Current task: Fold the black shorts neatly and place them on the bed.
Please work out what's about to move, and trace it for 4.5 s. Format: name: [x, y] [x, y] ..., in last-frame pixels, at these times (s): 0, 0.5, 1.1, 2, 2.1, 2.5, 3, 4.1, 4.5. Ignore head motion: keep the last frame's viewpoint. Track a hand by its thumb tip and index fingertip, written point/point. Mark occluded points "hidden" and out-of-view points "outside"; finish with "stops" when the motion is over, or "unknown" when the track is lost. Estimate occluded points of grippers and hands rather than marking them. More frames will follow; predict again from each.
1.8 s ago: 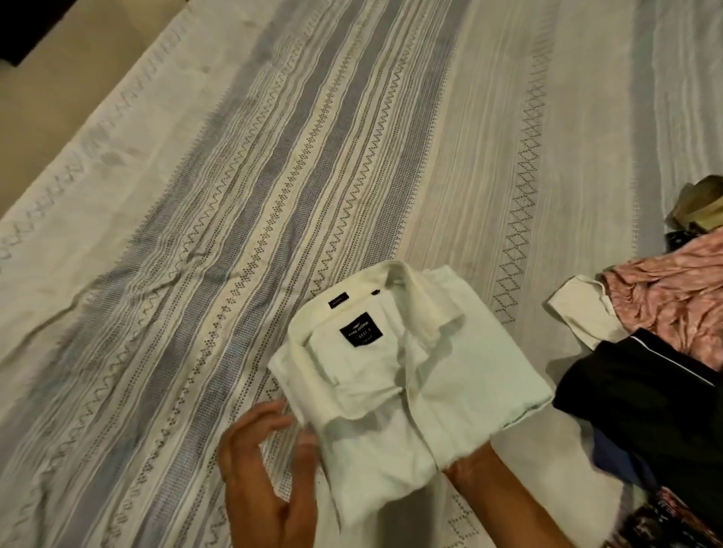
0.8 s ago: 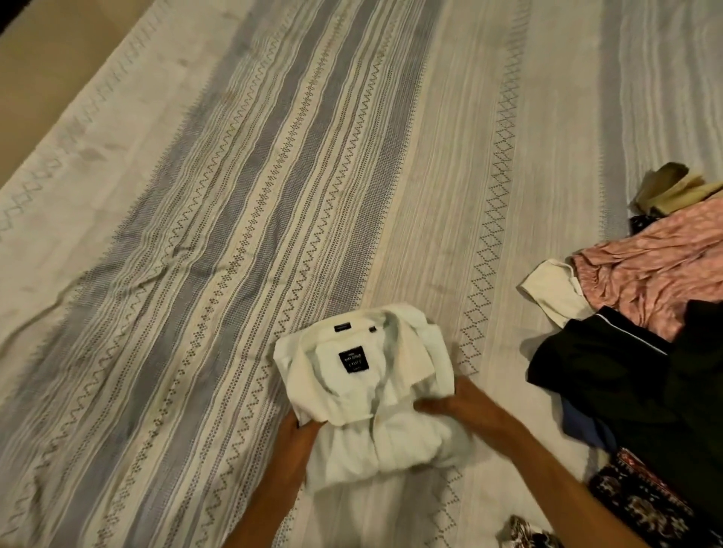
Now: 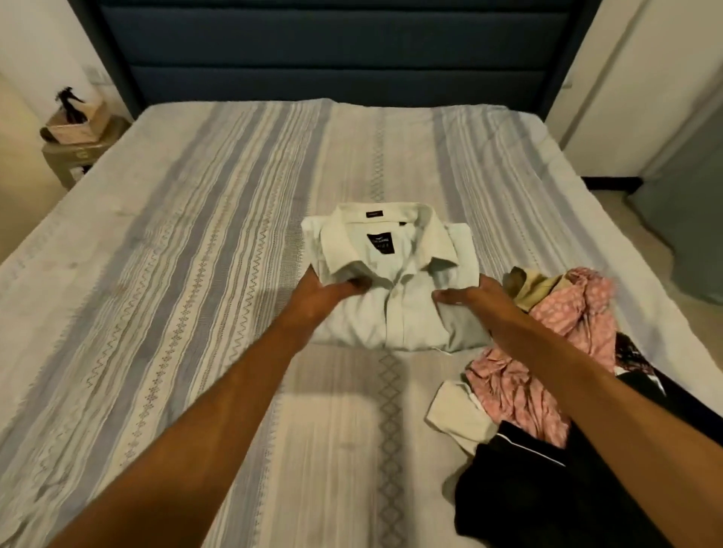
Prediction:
light blue collared shirt: [393, 282] [401, 330] stops
black shorts with white piping: [565, 492] [565, 492] [565, 492] outside outside outside outside outside hidden
left hand: [369, 286]/[348, 268] [388, 448]/[368, 424] outside/[452, 532] [339, 540]/[334, 520] outside outside outside outside unknown
right hand: [431, 297]/[441, 285] [466, 510]/[462, 470] outside/[637, 518] outside outside outside outside outside unknown

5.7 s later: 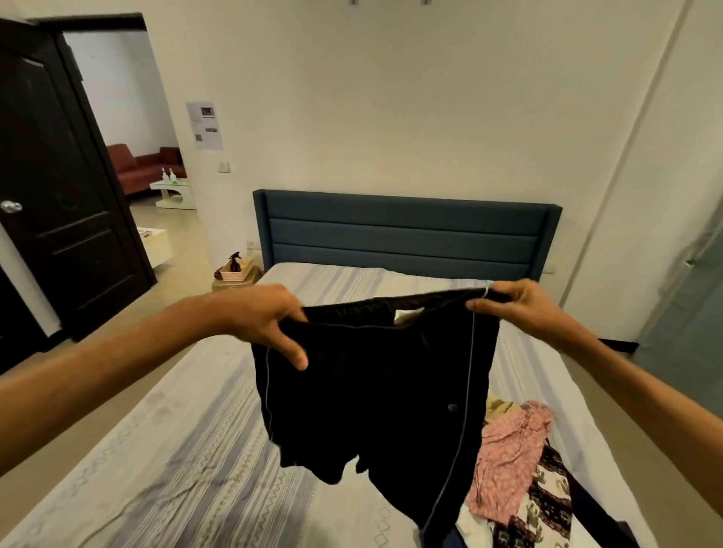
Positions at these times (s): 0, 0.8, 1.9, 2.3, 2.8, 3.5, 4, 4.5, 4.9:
black shorts with white piping: [378, 395] [325, 415] [518, 402] [517, 416] [502, 381] [499, 416] [497, 427] [488, 397] [490, 430]
left hand: [309, 356]/[298, 348] [378, 302]/[372, 297] [457, 283]/[430, 285] [492, 292]/[473, 289] [492, 306]/[477, 306] [458, 286]/[441, 288] [462, 301]/[444, 304] [478, 324]/[464, 321] [518, 379]/[514, 365]
right hand: [473, 307]/[472, 309] [360, 432]/[363, 425] [613, 341]/[611, 328] [593, 372]/[563, 347] [557, 375]/[564, 361] [570, 382]/[556, 397] [557, 386]/[532, 350] [525, 369]/[502, 351] [500, 338]/[490, 355]

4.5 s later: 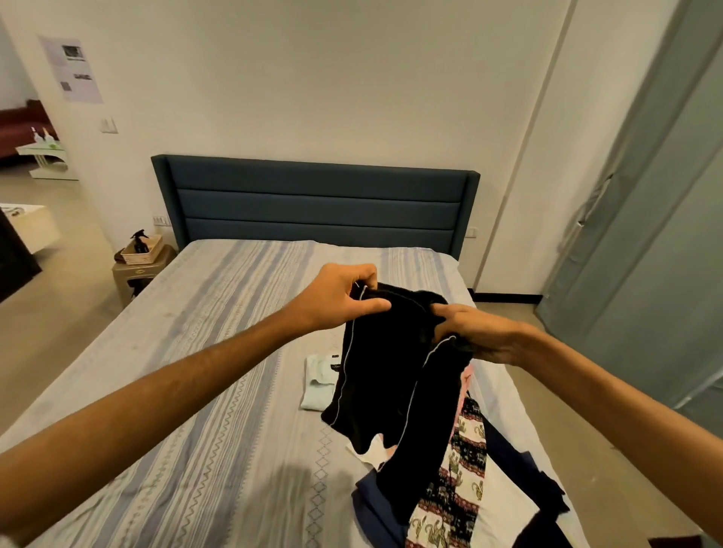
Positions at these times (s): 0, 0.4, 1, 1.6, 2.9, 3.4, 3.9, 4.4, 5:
black shorts with white piping: [398, 373] [401, 405] [326, 408] [250, 338] [259, 543] outside outside outside [260, 405]
left hand: [385, 299]/[371, 297] [425, 352]/[422, 338] [307, 352]/[304, 342] [214, 329]/[221, 316] outside outside outside outside [236, 408]/[232, 387]
right hand: [434, 340]/[413, 323] [410, 310]/[401, 329] [345, 350]/[328, 322] [270, 326]/[268, 313] [278, 546]/[294, 537] outside outside outside [263, 406]/[274, 391]

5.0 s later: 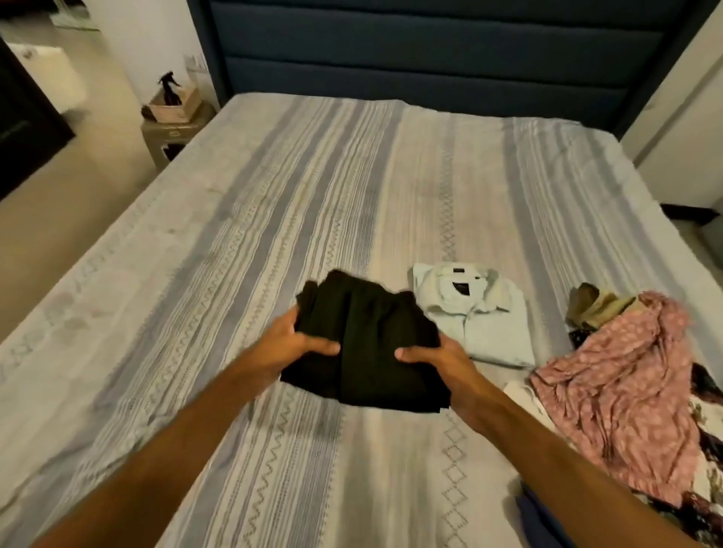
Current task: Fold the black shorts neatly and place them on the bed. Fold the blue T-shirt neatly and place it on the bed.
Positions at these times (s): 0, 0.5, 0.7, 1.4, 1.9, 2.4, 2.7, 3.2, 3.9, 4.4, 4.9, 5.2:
black shorts with white piping: [365, 345] [365, 310] stops
blue T-shirt: [540, 522] [540, 522] [540, 522] [540, 522] outside outside hidden hidden hidden hidden hidden hidden
left hand: [344, 364]/[327, 316] [339, 429]/[329, 401] [366, 501]/[352, 456] outside/[514, 540] outside/[634, 472] unknown
right hand: [394, 366]/[403, 333] [405, 463]/[398, 457] [420, 521]/[410, 510] outside outside unknown

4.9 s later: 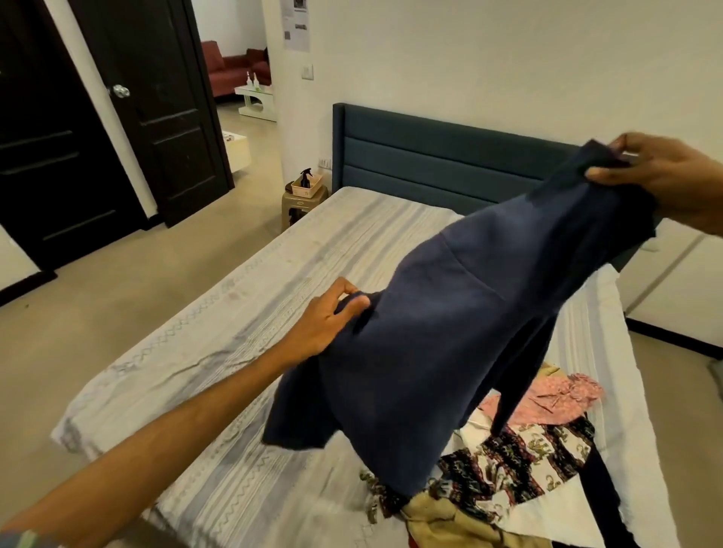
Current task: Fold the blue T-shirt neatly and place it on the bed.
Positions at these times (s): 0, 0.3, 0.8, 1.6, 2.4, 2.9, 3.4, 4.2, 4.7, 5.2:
blue T-shirt: [446, 328] [425, 336] [374, 360] [271, 393] [273, 432] [264, 406] [274, 324] [266, 372] [278, 438] [275, 455]
left hand: [369, 307]/[360, 304] [314, 337]/[302, 333] [259, 381]/[246, 358] [191, 321]/[184, 302] [180, 535]/outside [118, 408]/[117, 428] [103, 202]/[99, 199] [145, 432]/[142, 446] outside outside
right hand: [587, 167]/[603, 164] [618, 214]/[610, 202] [533, 313]/[540, 309] [364, 284]/[383, 280] [362, 472]/[365, 476] [383, 361]/[389, 380] [365, 194]/[361, 184] [366, 373]/[372, 381] [370, 504]/[376, 503] unknown

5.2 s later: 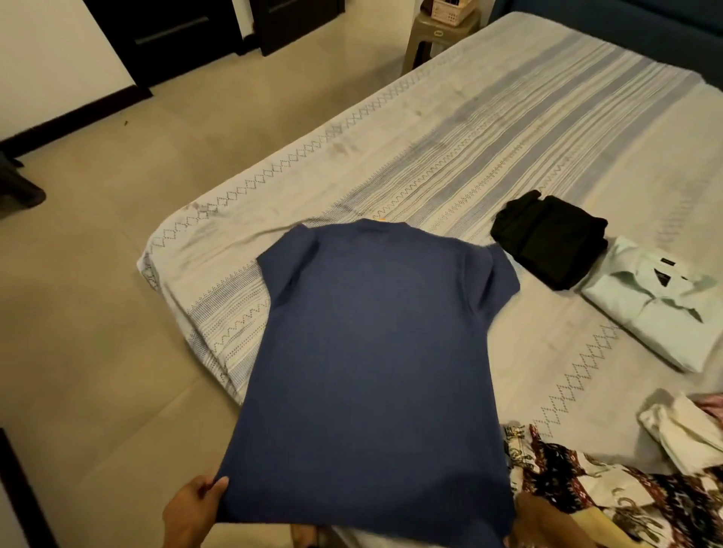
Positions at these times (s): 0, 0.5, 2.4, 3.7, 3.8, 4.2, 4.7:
blue T-shirt: [375, 373] [378, 382] [345, 370] [396, 309] [414, 285] [515, 235] [572, 193]
left hand: [232, 478]/[226, 496] [253, 497]/[235, 486] outside [233, 376]/[225, 395] [242, 293]/[228, 301] [369, 103]/[365, 105] [370, 88]/[368, 96]

